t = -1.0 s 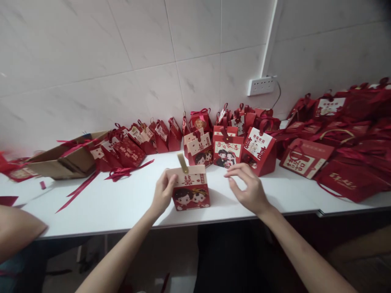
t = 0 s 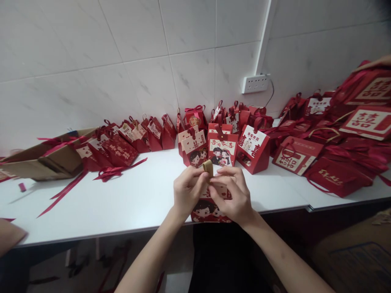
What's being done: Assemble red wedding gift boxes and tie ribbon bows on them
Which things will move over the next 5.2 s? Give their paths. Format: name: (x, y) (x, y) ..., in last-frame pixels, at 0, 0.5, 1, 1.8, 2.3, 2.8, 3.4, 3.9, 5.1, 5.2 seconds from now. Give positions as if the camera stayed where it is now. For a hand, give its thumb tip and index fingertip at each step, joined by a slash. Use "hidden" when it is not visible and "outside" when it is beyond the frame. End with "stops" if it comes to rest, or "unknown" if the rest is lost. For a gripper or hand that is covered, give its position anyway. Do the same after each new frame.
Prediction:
cartoon couple gift box with gold loop: (210, 203) (212, 207) (216, 205) hidden hidden (224, 199) (171, 165) (172, 159) (172, 156) (172, 156)
dark red patterned gift box with gold lettering: (120, 151) (120, 151) (120, 151) (120, 151) (120, 151) (120, 151) (120, 151) (120, 151) (107, 137) (107, 124)
left hand: (206, 173)/(207, 175) (208, 175)/(209, 177) (208, 175)/(210, 177) (208, 180)/(203, 175) (209, 181)/(207, 187) (203, 200)/(205, 190) (168, 183)/(164, 180) (181, 176)/(174, 167) (107, 139)/(106, 136) (97, 134)/(93, 129)
right hand: (214, 185)/(210, 181) (220, 186)/(210, 182) (220, 180)/(218, 172) (214, 181)/(211, 179) (214, 181)/(210, 185) (217, 184)/(212, 182) (237, 173)/(235, 167) (226, 188)/(224, 192) stops

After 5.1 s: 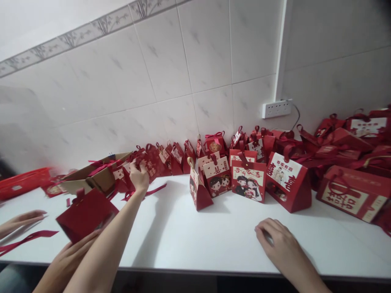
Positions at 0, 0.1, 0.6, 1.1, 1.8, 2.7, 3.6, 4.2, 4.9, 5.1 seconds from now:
dark red patterned gift box with gold lettering: (144, 165) (148, 157) (229, 236) (235, 239) (236, 242) (238, 242) (237, 246) (239, 245) stops
left hand: (140, 163)/(140, 160) (134, 159)/(132, 155) (209, 220)/(211, 221) (225, 201)/(225, 195) (225, 197)/(225, 205) (225, 196)/(225, 204) (226, 198)/(226, 206) (229, 211)/(229, 208) (224, 210)/(226, 207) (224, 209)/(225, 205)
right hand: (258, 226)/(258, 234) (258, 226)/(257, 234) (270, 221)/(266, 219) (239, 214)/(234, 210) (236, 211)/(235, 208) (236, 208)/(231, 204) (227, 208)/(232, 215) (234, 210)/(231, 213) (232, 212)/(229, 210) (231, 203)/(226, 196)

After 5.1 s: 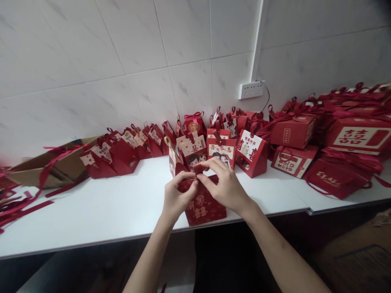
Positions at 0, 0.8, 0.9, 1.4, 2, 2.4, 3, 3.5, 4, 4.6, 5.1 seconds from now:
dark red patterned gift box with gold lettering: (203, 203) (203, 205) (202, 204) (201, 198) (121, 158) (172, 161) stops
plain red gift box with window: (125, 156) (125, 156) (125, 156) (125, 156) (125, 156) (125, 156) (122, 157) (118, 154) (191, 194) (218, 200) (220, 199)
left hand: (195, 181)/(197, 178) (196, 181)/(195, 176) (196, 181)/(194, 177) (192, 208)/(189, 191) (132, 171)/(115, 174) (176, 172)/(167, 164) (121, 155)/(104, 151) (101, 155)/(97, 154) (176, 188)/(177, 186) (208, 179)/(209, 168) (212, 172)/(210, 179)
right hand: (200, 174)/(197, 169) (202, 182)/(198, 179) (202, 181)/(197, 179) (231, 183)/(232, 179) (224, 191)/(222, 196) (224, 193)/(221, 198) (223, 193)/(221, 197) (225, 191)/(223, 194) (231, 185)/(227, 184) (219, 163)/(211, 164) (221, 172)/(216, 167)

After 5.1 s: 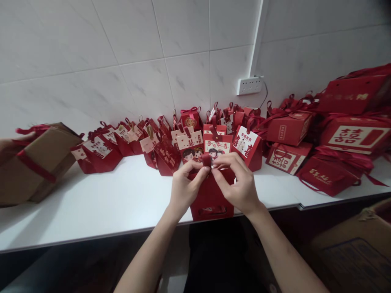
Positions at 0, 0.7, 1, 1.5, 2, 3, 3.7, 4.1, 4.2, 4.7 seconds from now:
plain red gift box with window: (211, 195) (211, 196) (211, 196) (212, 197) (212, 198) (210, 196) (210, 198) (237, 194) (239, 196) (246, 183)
left hand: (206, 168)/(204, 175) (207, 166)/(206, 171) (207, 167)/(207, 170) (206, 174)/(205, 174) (207, 173)/(204, 176) (200, 174)/(199, 161) (198, 169)/(198, 160) (207, 207)/(202, 167) (208, 213)/(202, 168) (210, 226)/(207, 170)
right hand: (215, 169)/(210, 163) (216, 176)/(212, 176) (213, 174)/(213, 167) (211, 172)/(213, 176) (214, 172)/(212, 174) (224, 196)/(220, 180) (226, 193)/(222, 183) (255, 177)/(245, 177) (260, 181)/(249, 177) (271, 179)/(248, 175)

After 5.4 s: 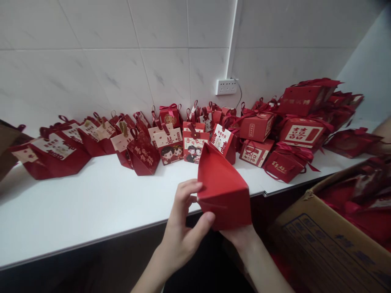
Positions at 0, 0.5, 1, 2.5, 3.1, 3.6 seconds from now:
plain red gift box with window: (222, 187) (230, 190) (215, 199) (269, 218) (280, 255) (281, 261)
left hand: (209, 211)/(197, 180) (226, 227)/(226, 195) (194, 189)/(186, 174) (241, 228)/(240, 211) (250, 178)/(251, 185) (252, 169)/(252, 167)

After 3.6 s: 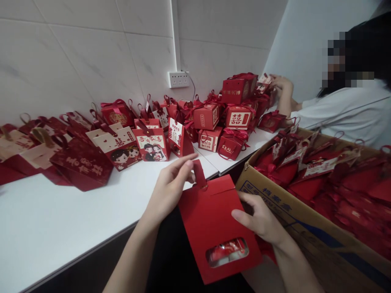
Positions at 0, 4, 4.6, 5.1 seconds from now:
red window gift box with white wedding card: (180, 138) (190, 208) (213, 200) (197, 249)
left hand: (191, 160)/(196, 156) (183, 221)/(144, 188) (182, 247)/(177, 196) (159, 206)/(168, 193)
right hand: (230, 210)/(217, 196) (205, 191)/(197, 198) (240, 180)/(233, 172) (214, 218)/(208, 210)

